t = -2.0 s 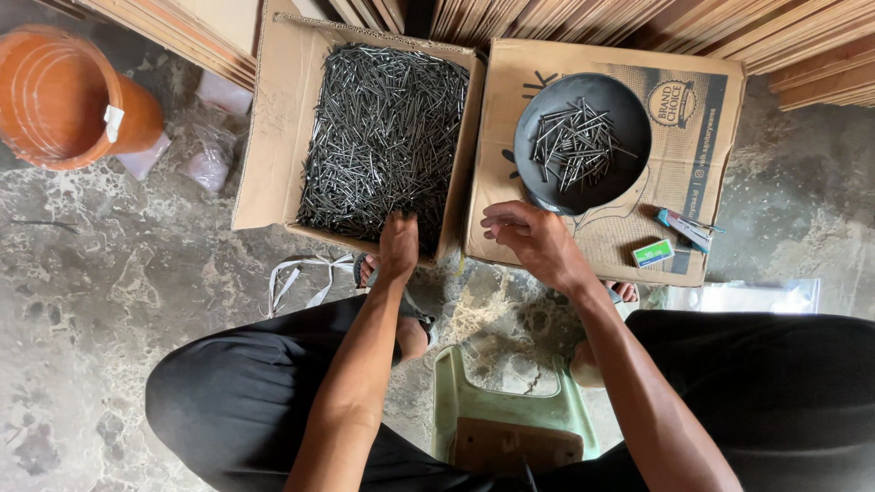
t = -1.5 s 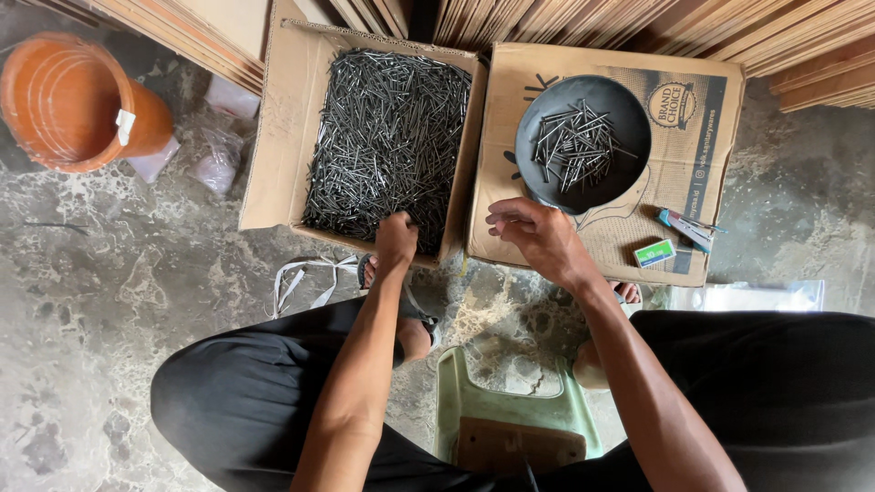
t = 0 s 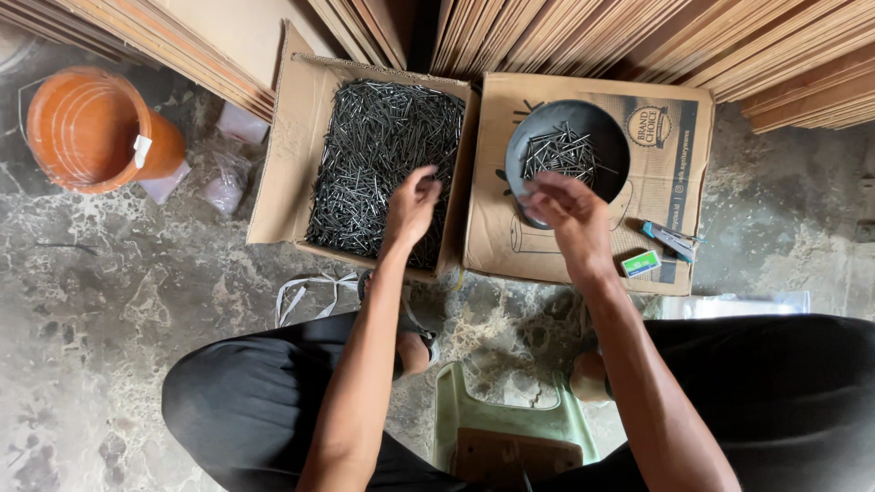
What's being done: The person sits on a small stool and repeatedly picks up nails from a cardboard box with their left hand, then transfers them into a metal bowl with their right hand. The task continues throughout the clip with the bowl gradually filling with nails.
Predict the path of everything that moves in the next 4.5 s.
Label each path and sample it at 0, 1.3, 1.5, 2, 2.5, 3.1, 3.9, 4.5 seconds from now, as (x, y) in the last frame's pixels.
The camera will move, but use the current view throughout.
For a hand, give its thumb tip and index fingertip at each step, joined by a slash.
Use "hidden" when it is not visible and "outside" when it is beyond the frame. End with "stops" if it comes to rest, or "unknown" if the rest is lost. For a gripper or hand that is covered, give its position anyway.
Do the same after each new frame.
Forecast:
small bunch of nails: hidden hidden (400, 236) (442, 201) (510, 188) hidden hidden hidden
left hand: (439, 186)/(436, 171) (418, 255)/(418, 253) (409, 243)/(409, 241) (445, 191)/(440, 183) (521, 185)/(513, 178) (527, 193)/(532, 161) (419, 264)/(421, 253) (406, 228)/(408, 221)
right hand: (534, 198)/(533, 173) (492, 229)/(481, 216) (495, 230)/(482, 217) (484, 229)/(489, 201) (526, 201)/(526, 195) (566, 203)/(577, 170) (503, 227)/(495, 211) (497, 232)/(486, 216)

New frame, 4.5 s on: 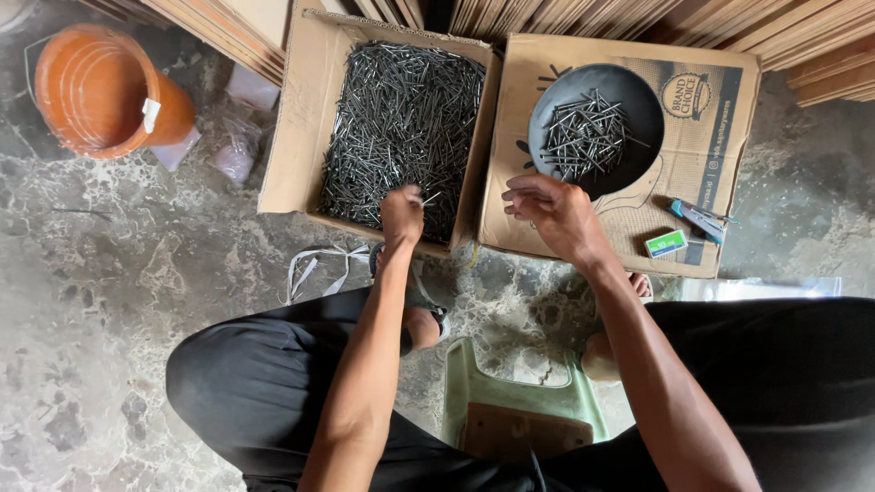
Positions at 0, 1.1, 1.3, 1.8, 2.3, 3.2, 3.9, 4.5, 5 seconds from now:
small bunch of nails: (425, 200) (598, 163) hidden hidden hidden hidden hidden hidden hidden
small bunch of nails: hidden hidden hidden hidden (437, 208) (529, 183) hidden hidden hidden
left hand: (419, 199)/(421, 192) (442, 167)/(445, 154) (424, 214)/(427, 198) (442, 226)/(439, 214) (444, 215)/(440, 213) (535, 181)/(531, 169) (436, 193)/(438, 185) (439, 217)/(439, 195) (428, 201)/(427, 192)
right hand: (517, 204)/(506, 186) (579, 160)/(591, 153) (569, 180)/(598, 139) (534, 208)/(533, 185) (525, 228)/(523, 210) (532, 202)/(533, 179) (588, 175)/(611, 149) (537, 207)/(537, 182) (531, 213)/(529, 190)

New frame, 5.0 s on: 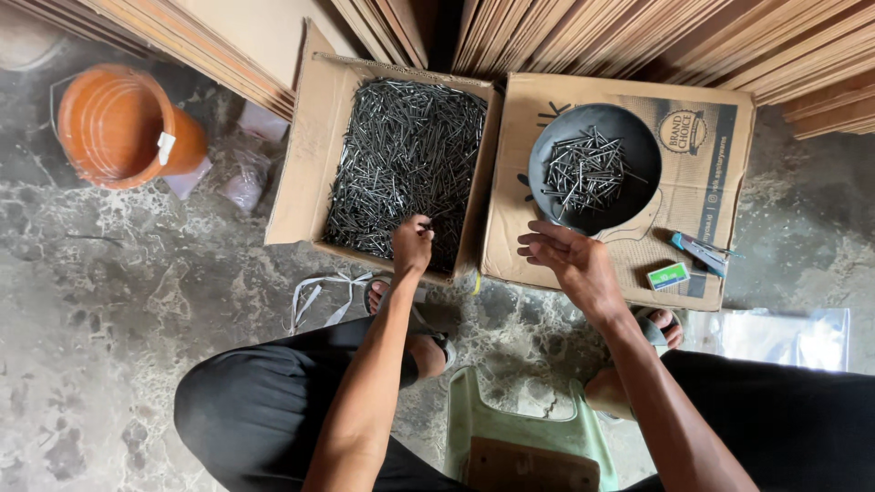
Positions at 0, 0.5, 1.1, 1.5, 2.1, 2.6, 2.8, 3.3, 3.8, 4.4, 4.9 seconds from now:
small bunch of nails: (425, 227) (526, 230) hidden hidden hidden hidden hidden hidden hidden hidden hidden
small bunch of nails: hidden hidden hidden hidden hidden hidden (434, 230) (544, 228) (566, 237) hidden hidden
left hand: (431, 230)/(430, 221) (510, 228)/(512, 198) (484, 185)/(487, 170) (430, 237)/(429, 227) (440, 262)/(439, 242) (433, 255)/(429, 244) (428, 234)/(426, 237) (543, 243)/(537, 239) (577, 246)/(573, 231) (441, 238)/(440, 230) (437, 265)/(436, 246)
right hand: (529, 248)/(528, 225) (525, 244)/(528, 213) (592, 220)/(609, 188) (555, 236)/(553, 209) (539, 242)/(534, 225) (542, 244)/(535, 228) (542, 246)/(535, 229) (569, 218)/(539, 209) (580, 222)/(559, 224) (656, 174)/(626, 167) (578, 208)/(560, 192)

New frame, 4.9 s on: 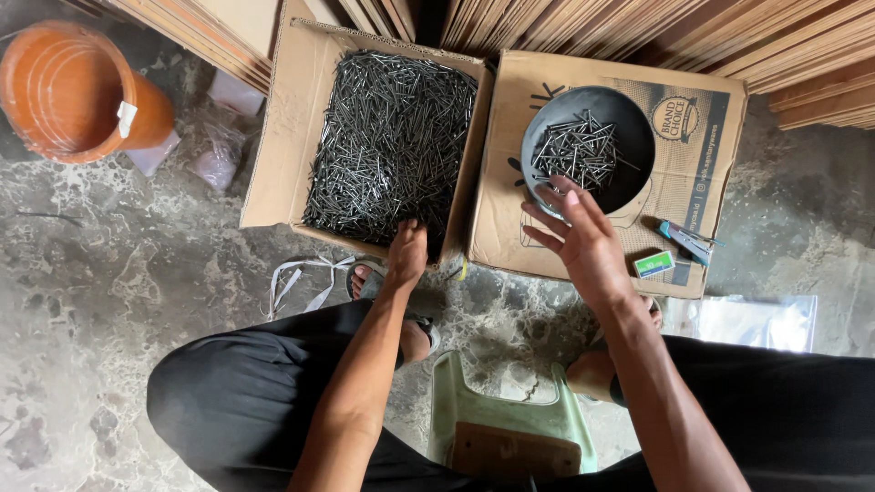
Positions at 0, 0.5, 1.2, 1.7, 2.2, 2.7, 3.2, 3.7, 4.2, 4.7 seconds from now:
small bunch of nails: hidden hidden (431, 206) (526, 213) hidden hidden hidden hidden hidden hidden
small bunch of nails: hidden hidden hidden hidden hidden hidden (417, 222) (431, 215) (449, 206) (476, 192)
left hand: (422, 248)/(422, 228) (424, 251)/(423, 235) (427, 208)/(427, 202) (524, 223)/(536, 209) (436, 212)/(437, 201) (423, 249)/(424, 231) (425, 226)/(428, 221) (428, 250)/(429, 234) (425, 242)/(426, 235) (480, 191)/(481, 173)
right hand: (574, 194)/(555, 176) (563, 196)/(542, 182) (555, 203)/(539, 190) (537, 211)/(516, 225) (588, 192)/(613, 156) (554, 209)/(564, 168) (551, 211)/(555, 176) (545, 214)/(545, 183) stops

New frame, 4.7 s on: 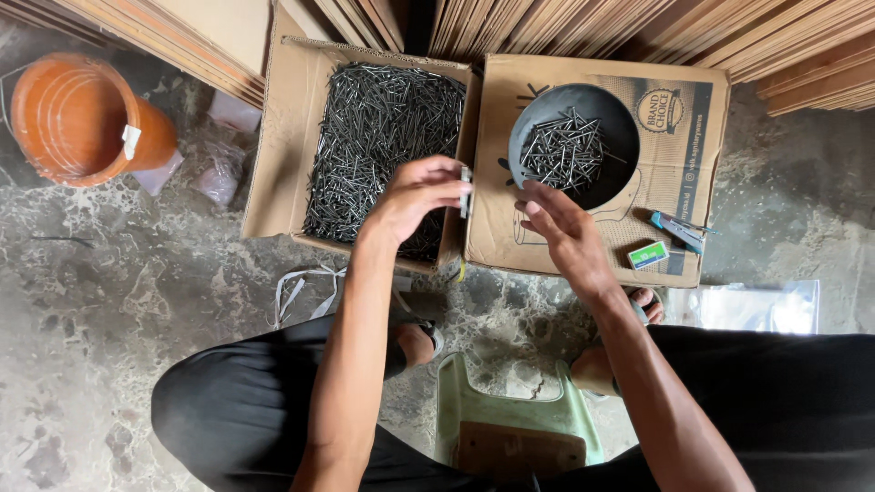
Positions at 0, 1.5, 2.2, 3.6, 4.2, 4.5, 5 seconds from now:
left hand: (468, 191)/(469, 174) (431, 258)/(440, 223) (433, 253)/(433, 244) (517, 209)/(519, 186) (428, 235)/(424, 222) (422, 255)/(426, 233) (421, 246)/(425, 235)
right hand: (530, 206)/(524, 182) (533, 207)/(542, 169) (527, 211)/(536, 178) (523, 210)/(519, 199) (568, 187)/(597, 151) (549, 199)/(572, 156) (537, 206)/(545, 173)

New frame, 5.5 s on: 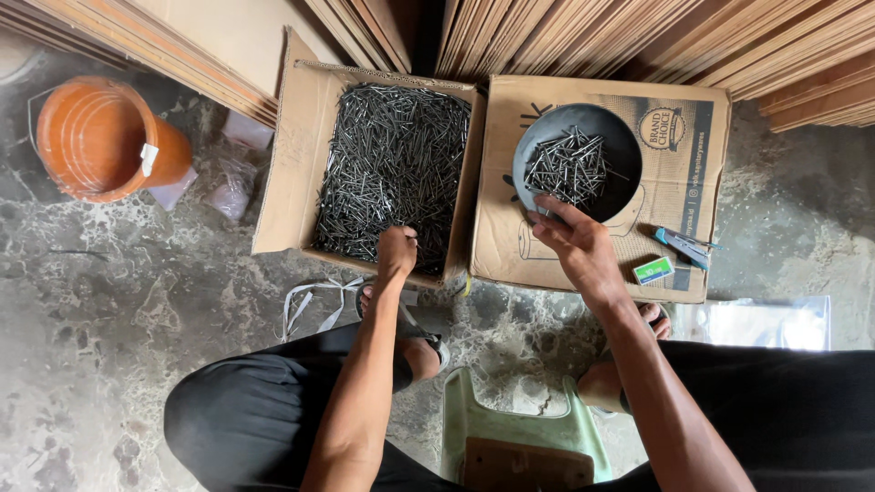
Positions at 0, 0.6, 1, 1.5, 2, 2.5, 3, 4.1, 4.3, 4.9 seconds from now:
small bunch of nails: (412, 238) (413, 227) (421, 221) (506, 234) hidden hidden hidden hidden hidden hidden
left hand: (413, 240)/(416, 234) (412, 227)/(415, 227) (416, 218)/(418, 218) (500, 230)/(503, 223) (436, 225)/(429, 226) (432, 263)/(435, 238) (434, 258)/(434, 245) (553, 237)/(553, 229) (543, 216)/(542, 213) (433, 256)/(427, 232)
right hand: (534, 227)/(537, 196) (529, 231)/(531, 200) (525, 233)/(526, 206) (510, 239)/(501, 230) (569, 203)/(588, 177) (548, 222)/(563, 178) (546, 222)/(552, 185) (567, 206)/(525, 210) (579, 196)/(536, 204) (584, 188)/(575, 172)

